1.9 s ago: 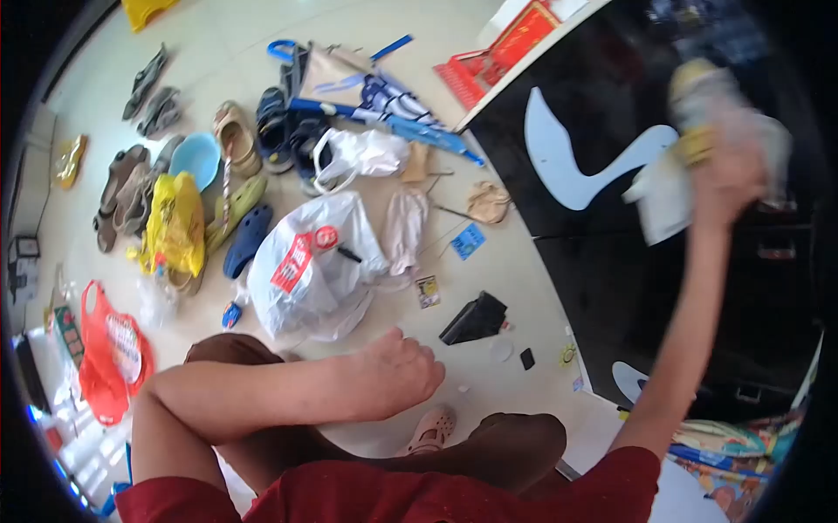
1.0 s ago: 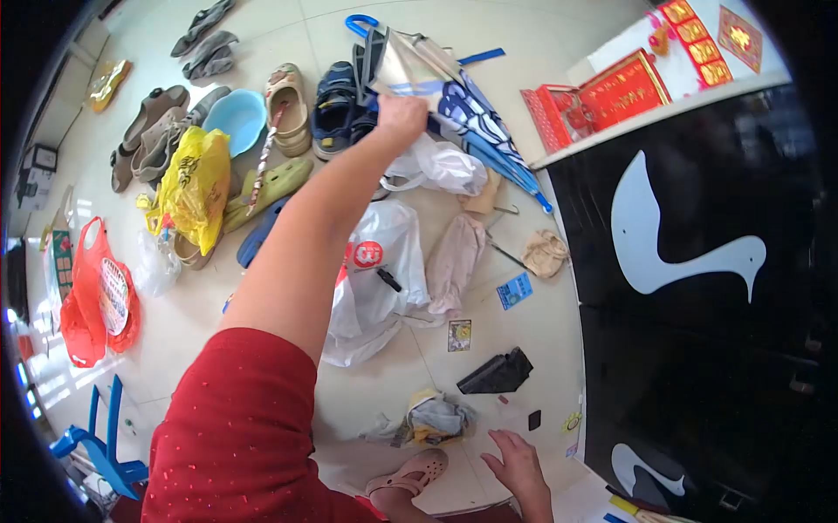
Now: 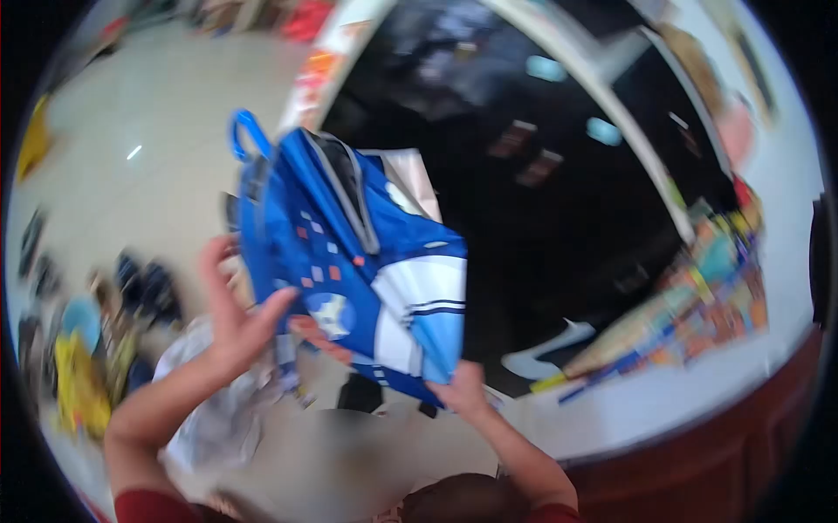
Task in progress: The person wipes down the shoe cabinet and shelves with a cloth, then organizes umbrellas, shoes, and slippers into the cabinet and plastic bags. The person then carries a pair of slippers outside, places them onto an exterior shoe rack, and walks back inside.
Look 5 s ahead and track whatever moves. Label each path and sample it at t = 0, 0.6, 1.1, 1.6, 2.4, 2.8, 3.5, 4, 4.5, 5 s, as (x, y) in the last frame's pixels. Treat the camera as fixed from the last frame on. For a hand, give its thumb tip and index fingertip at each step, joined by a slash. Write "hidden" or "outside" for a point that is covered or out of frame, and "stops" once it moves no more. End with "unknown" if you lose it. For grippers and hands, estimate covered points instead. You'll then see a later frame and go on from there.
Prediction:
blue patterned umbrella: (354, 261) (585, 229) (729, 243) (713, 273) (760, 324) (734, 316) (714, 322) (711, 335) (708, 348) (708, 348)
black cabinet door with swan decal: (426, 105) (426, 105) (426, 105) (426, 105) (426, 105) (426, 105) (426, 105) (397, 146) (262, 165) (245, 156)
plain black cabinet door: (550, 222) (550, 222) (550, 222) (550, 222) (550, 222) (550, 222) (550, 222) (550, 222) (550, 222) (524, 244)
left hand: (286, 293)/(246, 239) (502, 370)/(499, 311) (435, 369)/(440, 331) (396, 369)/(402, 342) (394, 375)/(399, 356) (400, 385)/(405, 369) (438, 383)/(439, 370) (530, 137)/(504, 125) (347, 57)/(304, 38) (231, 4)/(211, 5)
right hand: (425, 383)/(432, 370) (516, 372)/(518, 370) (679, 277)/(689, 285) (656, 320)/(667, 325) (717, 370)/(715, 382) (675, 345)/(673, 349) (634, 330)/(642, 327) (628, 367)/(642, 366) (581, 390)/(590, 384) (519, 169)/(528, 169)

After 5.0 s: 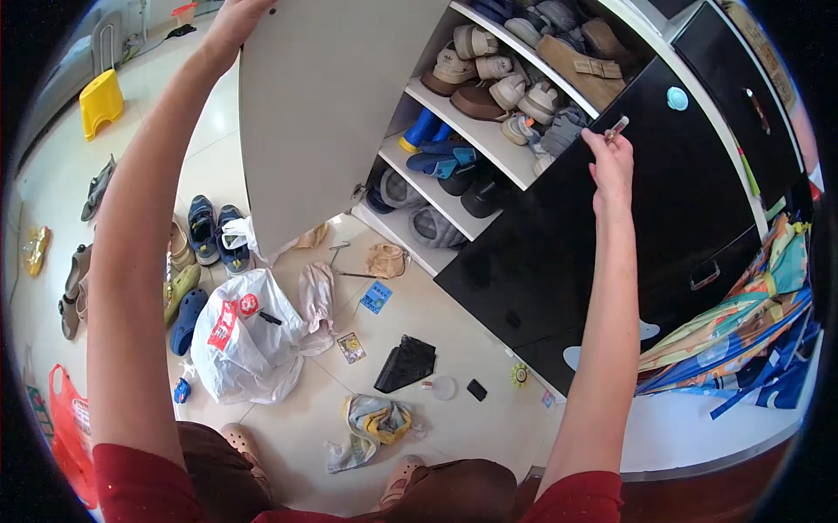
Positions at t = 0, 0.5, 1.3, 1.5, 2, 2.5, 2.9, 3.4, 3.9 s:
yellow and grey cloth: (376, 422) (376, 422) (376, 422) (376, 422) (365, 416) (351, 409) (303, 379) (282, 382) (307, 402)
black cabinet door with swan decal: (321, 111) (311, 124) (302, 150) stops
plain black cabinet door: (602, 229) (645, 326) (591, 352) (498, 324) stops
left hand: outside (262, 19)/(258, 16) (276, 156)/(281, 146) (298, 241)/(300, 234) (229, 311)/(234, 297) (274, 297)/(280, 287) (230, 278)/(229, 274) (223, 276)/(229, 246) (195, 237)/(200, 219)
right hand: (589, 129)/(601, 134) (672, 360)/(705, 340) (681, 424)/(712, 429) (573, 372)/(580, 354) (379, 438)/(357, 417) (359, 415)/(345, 397) (320, 374)/(318, 356) (312, 358)/(303, 340) (332, 419)/(310, 406)

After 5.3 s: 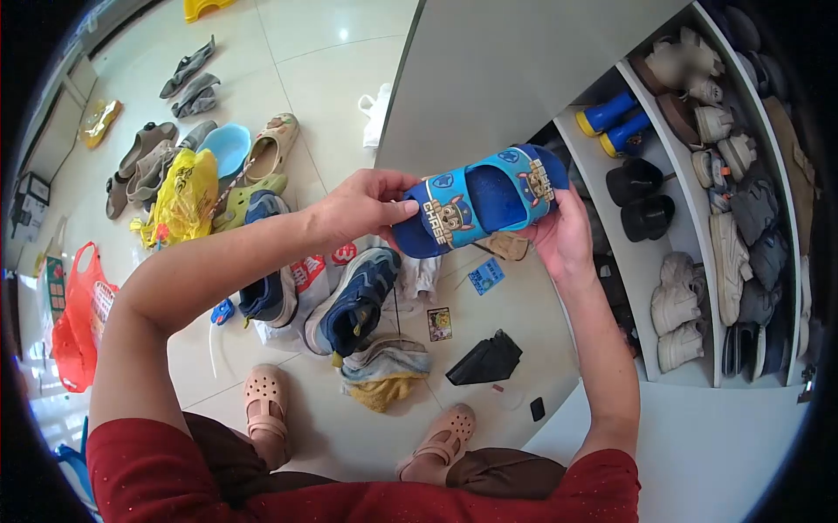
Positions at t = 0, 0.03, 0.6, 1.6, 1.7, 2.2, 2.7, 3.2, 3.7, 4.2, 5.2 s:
yellow and grey cloth: (384, 371) (384, 371) (384, 371) (384, 371) (384, 371) (384, 371) (384, 371) (384, 371) (378, 367) (614, 174) (593, 176)
pair of blue cartoon slippers: (479, 200) (478, 201) (442, 232) (424, 290) (420, 288) (426, 278) (443, 280) (389, 277) (370, 237) stops
pair of black leather shoes: (639, 199) (639, 199) (639, 199) (659, 234) stops
left hand: (419, 206)/(429, 195) (415, 206)/(427, 195) (441, 245)/(433, 235) (428, 294)/(421, 284) (425, 292)/(416, 283) (428, 283)/(419, 275) (445, 287)/(442, 279) (374, 266)/(378, 269) (341, 235)/(345, 235) stops
right hand: (555, 185)/(532, 163) (551, 185)/(528, 163) (538, 205)/(516, 208) (656, 243)/(677, 236) (657, 241)/(679, 235) (640, 231)/(666, 222) (508, 195)/(515, 177) (457, 359)/(465, 339) (390, 391)/(375, 378) (632, 187)/(643, 180) (592, 180)/(606, 167)

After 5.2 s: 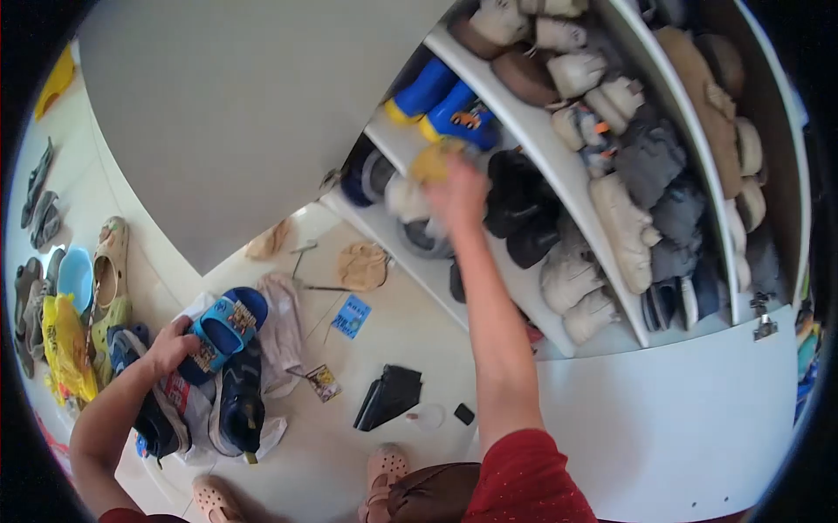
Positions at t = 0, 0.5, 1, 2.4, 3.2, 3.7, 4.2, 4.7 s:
yellow and grey cloth: (429, 177) (420, 186) (556, 163) (584, 219) (584, 249) (588, 238) stops
pair of blue cartoon slippers: (224, 332) (224, 331) (228, 332) (266, 346) (807, 221) (777, 193) (774, 188) (777, 166)
left hand: (195, 344)/(194, 331) (195, 343)/(195, 323) (201, 356)/(192, 327) (242, 357)/(222, 327) unknown
right hand: (426, 186)/(442, 164) (428, 198)/(435, 171) (551, 174)/(571, 143) (584, 233)/(601, 198) (608, 246)/(624, 222) (595, 253)/(620, 224) (599, 248)/(623, 225) (600, 243)/(622, 221)

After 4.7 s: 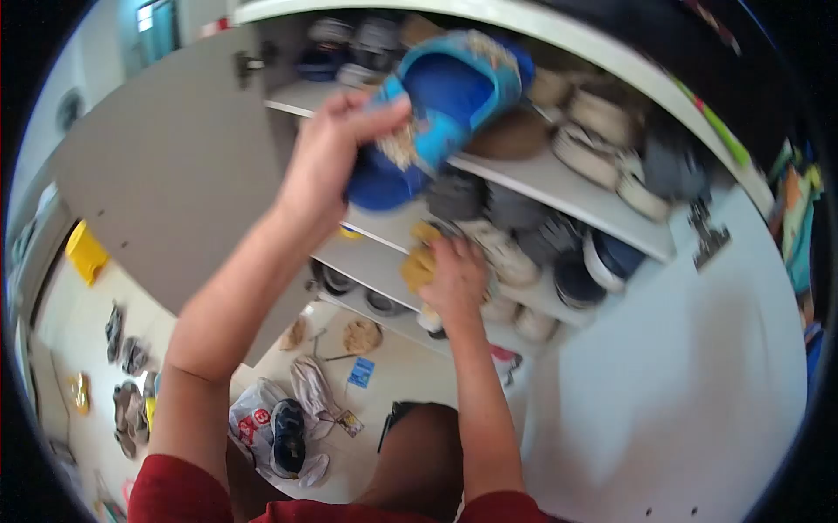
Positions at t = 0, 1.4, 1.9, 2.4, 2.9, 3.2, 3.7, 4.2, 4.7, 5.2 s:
yellow and grey cloth: (429, 268) (419, 293) (365, 381) (368, 378) (376, 391) (424, 374) (454, 310) (413, 240) (409, 267) (344, 347)
pair of blue cartoon slippers: (436, 118) (373, 178) (380, 186) (361, 193) hidden hidden hidden hidden hidden hidden
pair of black leather shoes: (426, 266) (426, 266) (426, 266) (426, 266) (426, 266) (426, 266) (393, 296) (288, 378) (280, 378) (291, 364)
left hand: (404, 105)/(391, 106) (351, 172)/(355, 177) (362, 168)/(358, 168) (348, 167)/(323, 165) (339, 193)/(324, 183) (432, 284)/(426, 255) (378, 295)/(371, 294) (255, 378)/(246, 383) (249, 379)/(240, 383) (243, 356)/(232, 363)
right hand: (430, 271)/(434, 247) (424, 304)/(424, 287) (372, 386)/(368, 361) (378, 382)/(369, 359) (390, 395)/(380, 372) (430, 381)/(431, 356) (448, 321)/(467, 293) (402, 236)/(416, 222) (409, 276)/(414, 253) (356, 350)/(346, 338)

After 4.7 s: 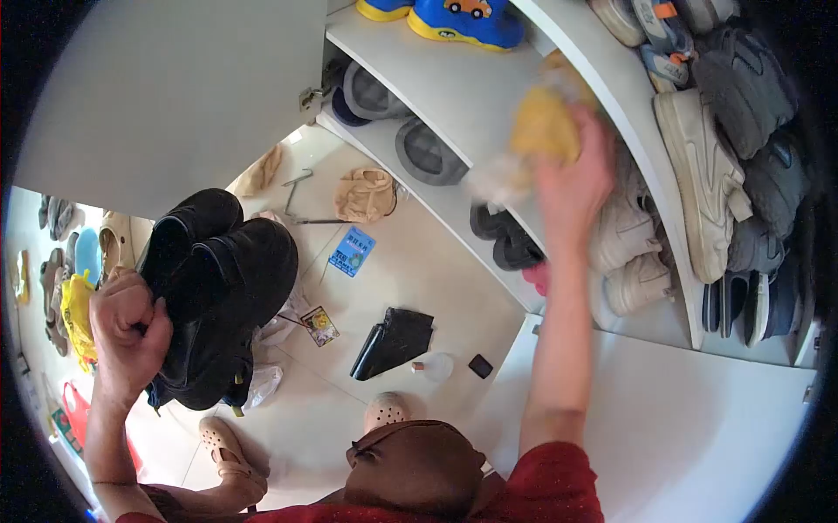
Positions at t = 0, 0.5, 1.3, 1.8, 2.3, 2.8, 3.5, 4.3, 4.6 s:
yellow and grey cloth: (540, 131) (348, 225) (430, 324) (504, 378) (623, 218) (428, 303) (464, 281) (469, 340) (513, 289)
pair of black leather shoes: (216, 294) (237, 285) (537, 119) stops
pair of beige chunky sneakers: (628, 242) (628, 242) (628, 242) (581, 258) (319, 336) (255, 357) (299, 361) (613, 233) (612, 213)
left hand: (152, 306)/(134, 325) (122, 282)/(94, 318) (640, 255)/(662, 233) (573, 314)/(591, 301) (277, 443)/(275, 431) (240, 427)/(216, 410) (257, 490)/(254, 476) (644, 236)/(662, 229) (477, 312)/(513, 311)
right hand: (532, 145)/(559, 113) (368, 235)/(357, 211) (440, 328)/(438, 306) (514, 381)/(520, 357) (641, 206)/(660, 202) (457, 302)/(456, 283) (473, 299)/(478, 277) (475, 348)/(490, 331) (486, 296)/(511, 288)

